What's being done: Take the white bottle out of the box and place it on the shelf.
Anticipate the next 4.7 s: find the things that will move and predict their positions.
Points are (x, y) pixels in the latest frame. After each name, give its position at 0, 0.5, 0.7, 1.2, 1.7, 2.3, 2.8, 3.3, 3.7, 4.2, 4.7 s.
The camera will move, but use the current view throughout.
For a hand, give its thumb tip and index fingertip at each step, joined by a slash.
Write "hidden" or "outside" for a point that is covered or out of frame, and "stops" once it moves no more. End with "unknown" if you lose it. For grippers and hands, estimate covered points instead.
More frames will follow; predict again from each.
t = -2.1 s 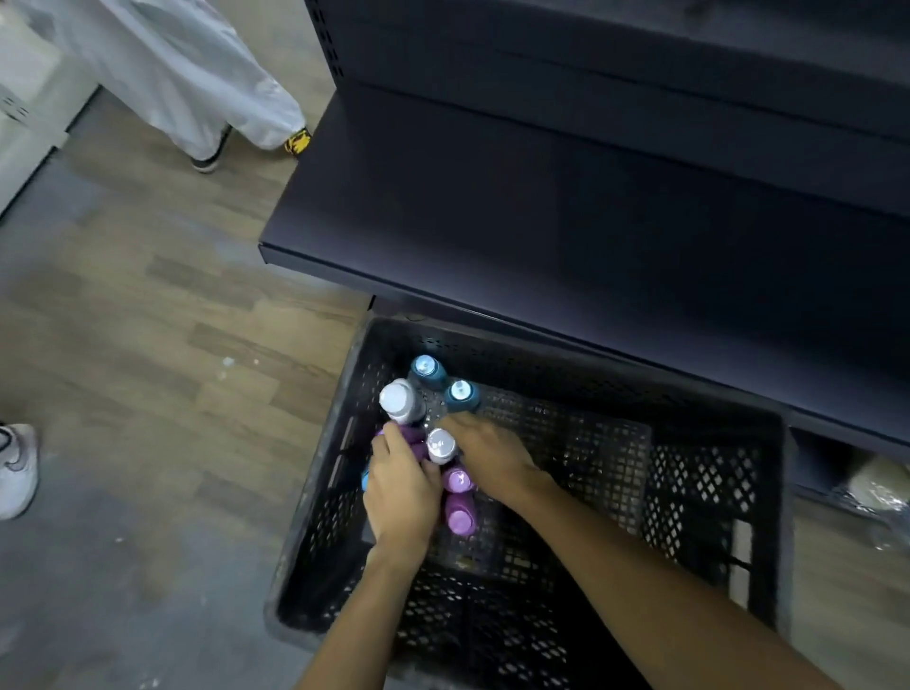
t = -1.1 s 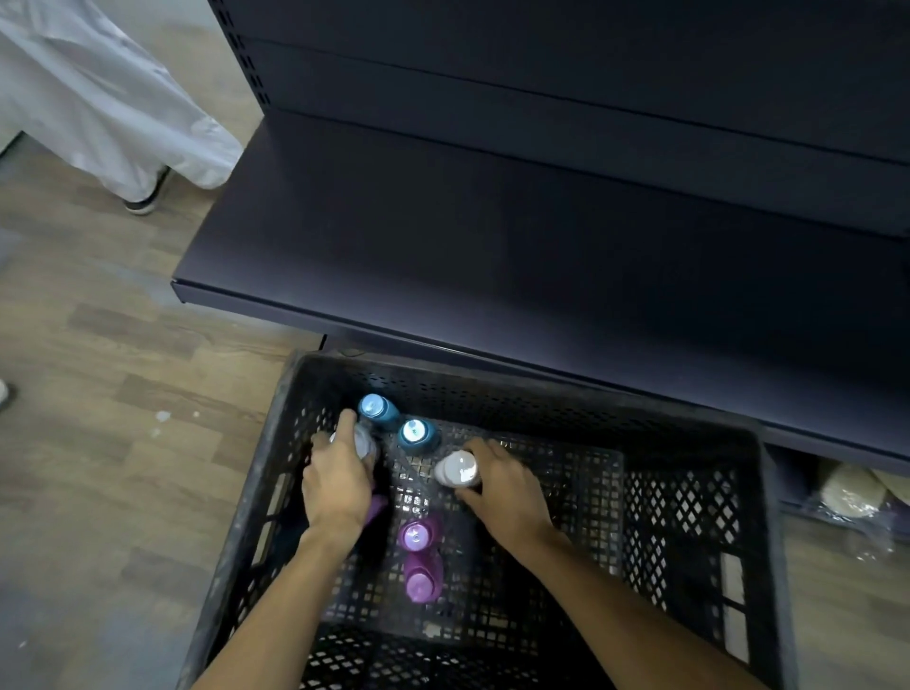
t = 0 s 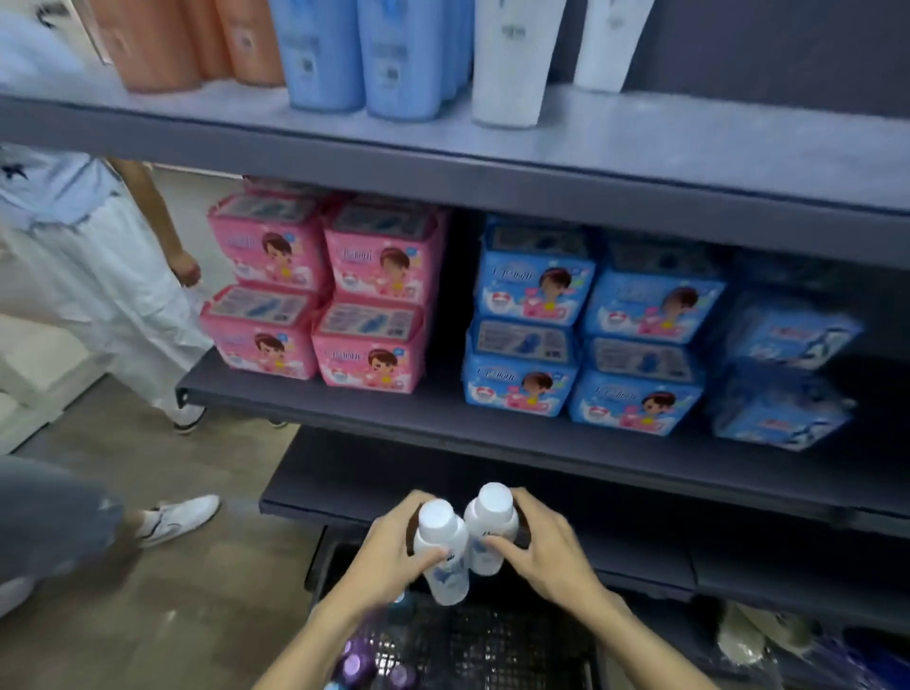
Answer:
white shampoo bottle: (442, 552) (519, 470) (586, 398) outside outside outside outside outside outside outside outside
white shampoo bottle: (491, 528) (639, 504) outside hidden hidden hidden hidden outside outside hidden hidden
left hand: (448, 553)/(443, 518) (531, 458)/(524, 403) (612, 373)/(610, 295) outside outside (753, 19)/outside (720, 37)/outside (674, 21)/outside (653, 34)/outside (655, 40)/(621, 12) (672, 42)/(606, 56)
right hand: (486, 540)/(492, 504) (590, 468)/(612, 414) (689, 397)/(723, 329) outside outside (854, 25)/outside (736, 59)/(754, 21) (644, 35)/(661, 9) (631, 33)/outside (682, 45)/outside outside

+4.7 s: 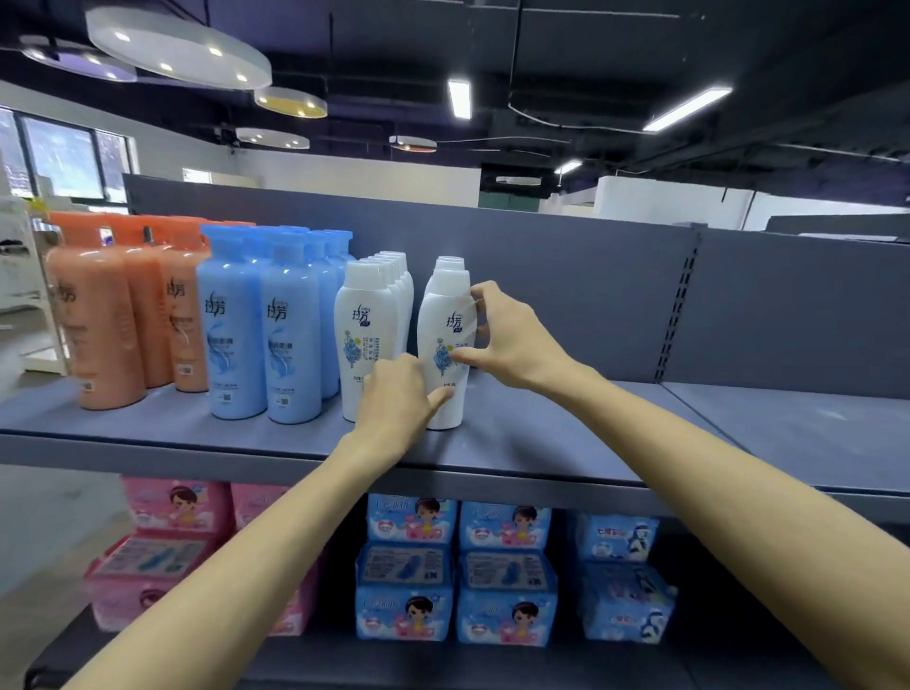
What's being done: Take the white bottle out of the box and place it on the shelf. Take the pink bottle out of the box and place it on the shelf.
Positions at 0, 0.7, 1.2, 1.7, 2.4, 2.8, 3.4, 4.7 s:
white shampoo bottle: (445, 349) (447, 323) (446, 319) (445, 327) stops
left hand: (450, 386)/(419, 388) (437, 361)/(431, 352) (429, 360)/(433, 348) (437, 379)/(428, 359) outside outside outside outside
right hand: (451, 356)/(466, 304) (445, 335)/(474, 302) (449, 340)/(474, 302) (465, 355)/(487, 324) outside/(406, 688) outside outside outside

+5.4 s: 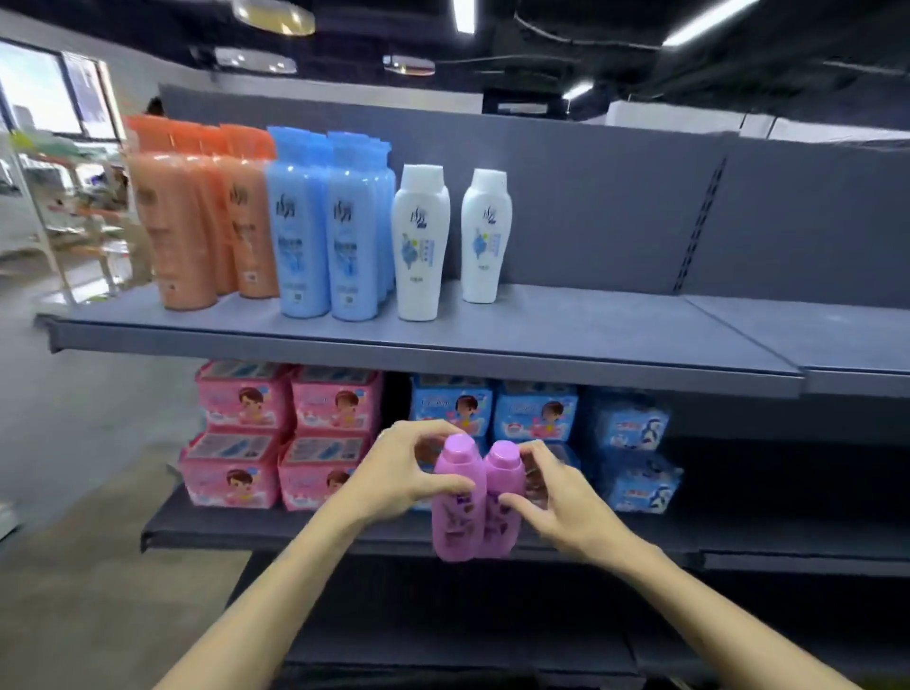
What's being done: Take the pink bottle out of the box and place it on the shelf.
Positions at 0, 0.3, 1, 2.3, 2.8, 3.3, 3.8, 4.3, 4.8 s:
pink shampoo bottle: (458, 498) (517, 367) (558, 273) (560, 260) (546, 239) (536, 230) (537, 219) (540, 194) hidden
pink shampoo bottle: (500, 498) (564, 371) (607, 274) (595, 260) (581, 247) (571, 243) (561, 242) (548, 235) (546, 229)
left hand: (474, 489)/(472, 453) (537, 343)/(529, 315) (577, 241)/(573, 219) (567, 293)/(541, 277) (548, 271)/(529, 256) (532, 267)/(522, 252) (539, 270)/(528, 255) stops
right hand: (502, 495)/(505, 464) (564, 365)/(568, 327) (613, 257)/(618, 234) (592, 284)/(601, 265) (581, 269)/(589, 253) (572, 263)/(579, 248) (562, 264)/(568, 248) (549, 262)/(557, 247) (546, 266)/(558, 252)

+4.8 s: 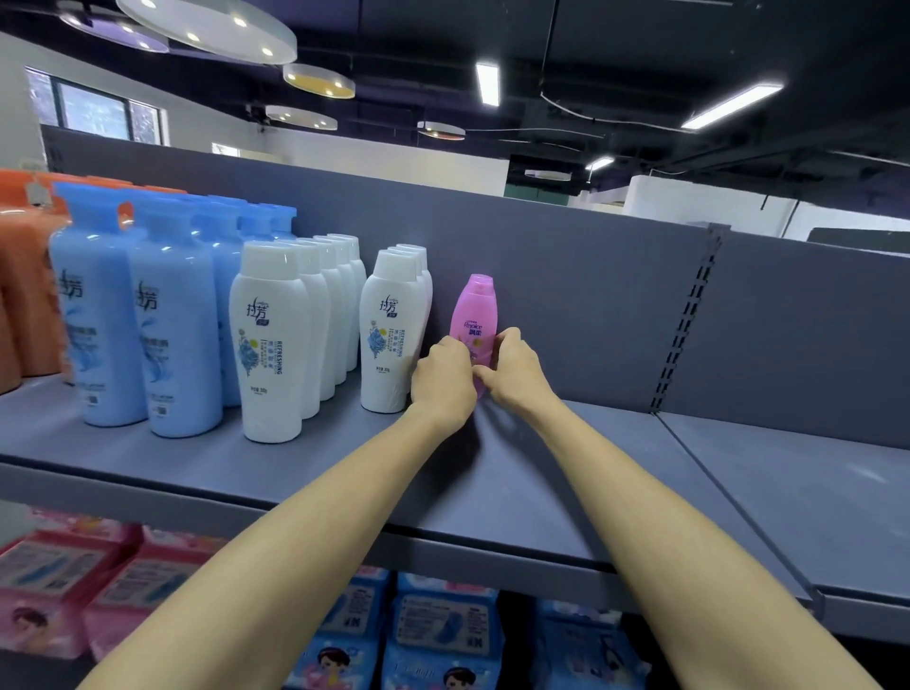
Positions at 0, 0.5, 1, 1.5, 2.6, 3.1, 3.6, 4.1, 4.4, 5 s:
pink shampoo bottle: hidden hidden hidden hidden outside outside outside outside outside (411, 467)
pink shampoo bottle: hidden hidden hidden hidden outside outside outside outside outside (503, 485)
left hand: (465, 376)/(451, 357) (424, 425)/(410, 390) outside outside outside outside outside outside outside (424, 427)/(419, 383)
right hand: (476, 370)/(494, 354) (447, 442)/(470, 401) outside outside outside outside outside outside outside (500, 450)/(532, 396)

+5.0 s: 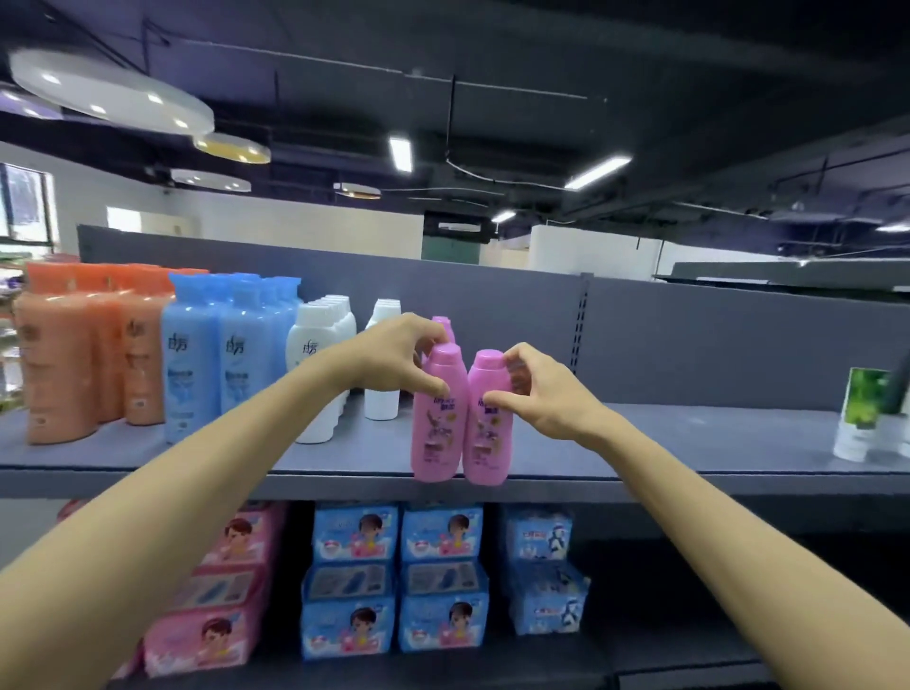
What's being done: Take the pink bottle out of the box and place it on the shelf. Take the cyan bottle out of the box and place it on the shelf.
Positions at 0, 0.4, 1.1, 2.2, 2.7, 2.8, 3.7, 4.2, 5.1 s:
pink shampoo bottle: (439, 414) (444, 405) (441, 399) (441, 367) (436, 358) (434, 352) hidden hidden hidden
pink shampoo bottle: (488, 418) (488, 406) (488, 404) (474, 384) (458, 378) (455, 376) (444, 369) stops
left hand: (447, 388)/(440, 367) (452, 377)/(446, 362) (444, 425)/(442, 397) (441, 387)/(428, 373) (436, 403)/(422, 384) (428, 400)/(421, 382) (431, 398)/(422, 380) (406, 447)/(402, 421) outside
right hand: (484, 398)/(496, 371) (489, 384)/(500, 364) (491, 425)/(494, 404) (481, 404)/(482, 389) (465, 397)/(468, 382) (461, 394)/(465, 381) (449, 394)/(468, 380) (427, 472)/(440, 447) outside

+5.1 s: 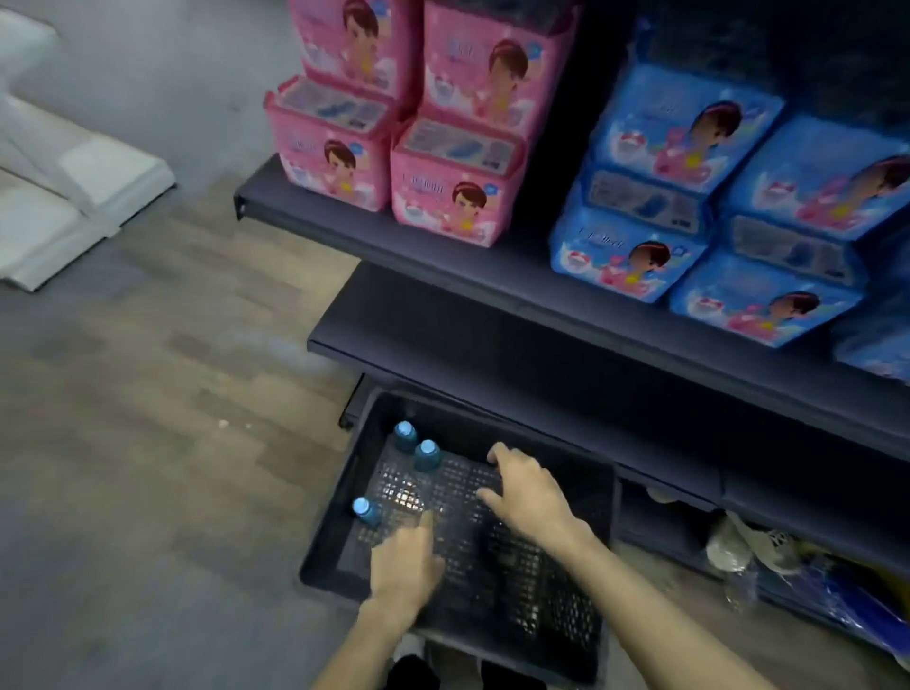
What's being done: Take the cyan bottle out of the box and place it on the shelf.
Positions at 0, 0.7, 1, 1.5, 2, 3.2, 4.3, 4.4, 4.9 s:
cyan shampoo bottle: (367, 511) (367, 511) (376, 503) (393, 489) (466, 340) hidden outside outside outside
cyan shampoo bottle: (427, 457) (427, 457) (424, 455) (442, 458) (562, 377) hidden outside outside outside
left hand: (439, 553)/(431, 521) (373, 517)/(374, 493) (371, 513)/(379, 493) (387, 498)/(391, 477) (464, 349)/(467, 310) unknown
right hand: (477, 490)/(489, 458) (431, 474)/(431, 439) (427, 462)/(426, 447) (442, 461)/(445, 445) (565, 386)/(582, 365) unknown

